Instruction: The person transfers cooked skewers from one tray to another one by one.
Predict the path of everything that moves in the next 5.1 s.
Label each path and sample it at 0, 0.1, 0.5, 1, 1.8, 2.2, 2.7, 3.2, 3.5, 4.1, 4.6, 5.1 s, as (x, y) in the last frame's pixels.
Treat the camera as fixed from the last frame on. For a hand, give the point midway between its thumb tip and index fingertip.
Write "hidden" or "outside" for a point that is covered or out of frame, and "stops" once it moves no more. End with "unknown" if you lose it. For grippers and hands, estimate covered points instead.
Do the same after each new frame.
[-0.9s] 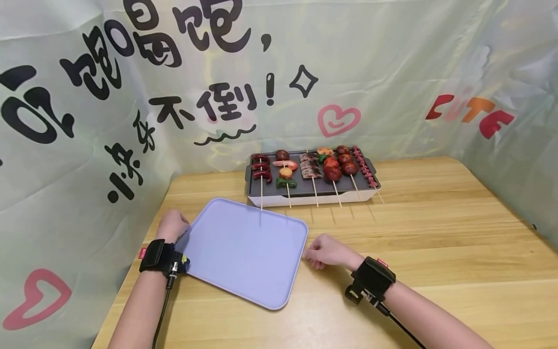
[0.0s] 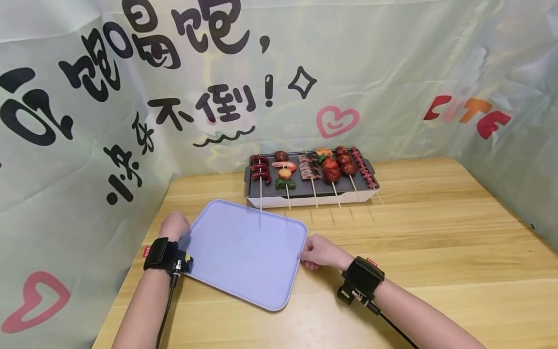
lavender plastic tray: (243, 252) (243, 252) (249, 253) (265, 254) (303, 252) (317, 249) (325, 247) stops
left hand: (189, 232) (189, 232) (194, 233) (209, 237) (242, 248) (255, 251) (264, 251) stops
right hand: (307, 262) (307, 262) (314, 260) (334, 257) (369, 248) (380, 242) (387, 238) (388, 236) (388, 236) (385, 196) (380, 195) (380, 195)

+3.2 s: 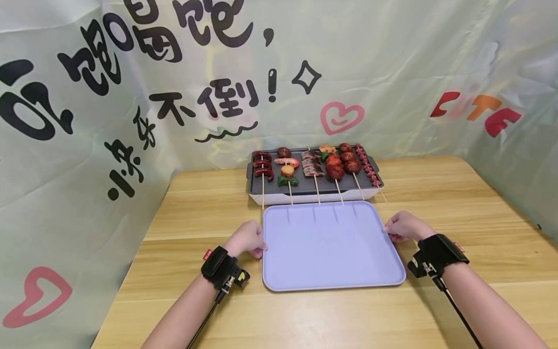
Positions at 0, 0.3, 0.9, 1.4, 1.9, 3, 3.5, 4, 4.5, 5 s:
skewer of small red meat pieces: (369, 167) (369, 167) (369, 167) (369, 167) (368, 168) (377, 188) (381, 208) (384, 227) (380, 235) (378, 237)
right hand: (392, 236) (392, 235) (390, 195) (384, 193) (384, 193) (400, 229) (408, 255) (409, 281) (407, 286) (404, 287)

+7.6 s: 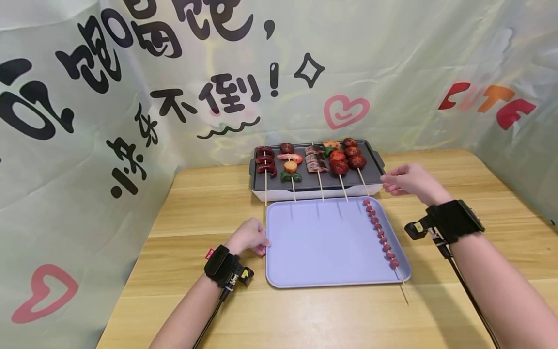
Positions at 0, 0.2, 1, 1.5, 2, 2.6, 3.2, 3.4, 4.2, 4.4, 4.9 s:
skewer of three brown mushrooms: (353, 152) (353, 152) (353, 152) (353, 152) (354, 152) (360, 149) (362, 157) (363, 161) (369, 180) (371, 185) (373, 201)
right hand: (389, 179) (381, 181) (368, 190) (368, 191) (369, 190) (374, 189) (380, 201) (381, 206) (394, 239) (396, 249) (398, 271)

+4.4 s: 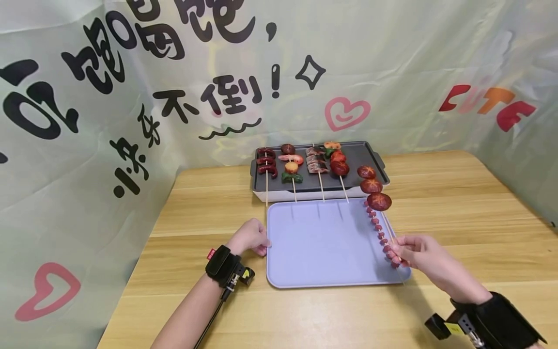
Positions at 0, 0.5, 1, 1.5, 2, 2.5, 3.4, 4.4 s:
skewer of three brown mushrooms: (371, 186) (373, 202) (366, 214) (362, 219) stops
right hand: (396, 250) (398, 272) (392, 284) (387, 282) (388, 284) (386, 287) (385, 288) (381, 220)

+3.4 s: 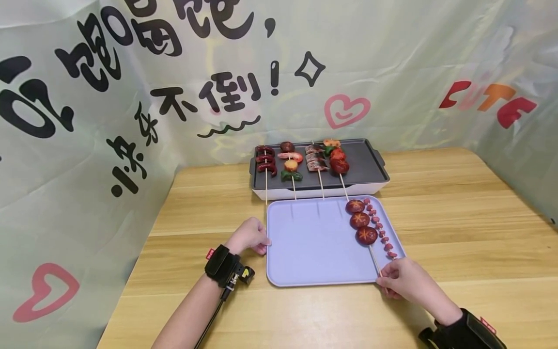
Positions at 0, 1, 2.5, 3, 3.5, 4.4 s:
right hand: (385, 286) (381, 218) (347, 190) (348, 190) (349, 189) (357, 187)

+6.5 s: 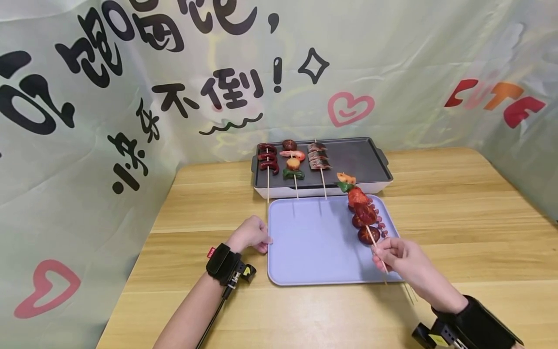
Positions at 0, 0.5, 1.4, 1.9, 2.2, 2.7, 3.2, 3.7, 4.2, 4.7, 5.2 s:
mixed vegetable and tomato skewer: (357, 198) (356, 209) (347, 218) stops
right hand: (380, 253) (378, 267) (364, 271) (360, 273) (360, 275) (359, 276) (358, 275) (375, 239) (400, 221) (401, 228) (400, 230)

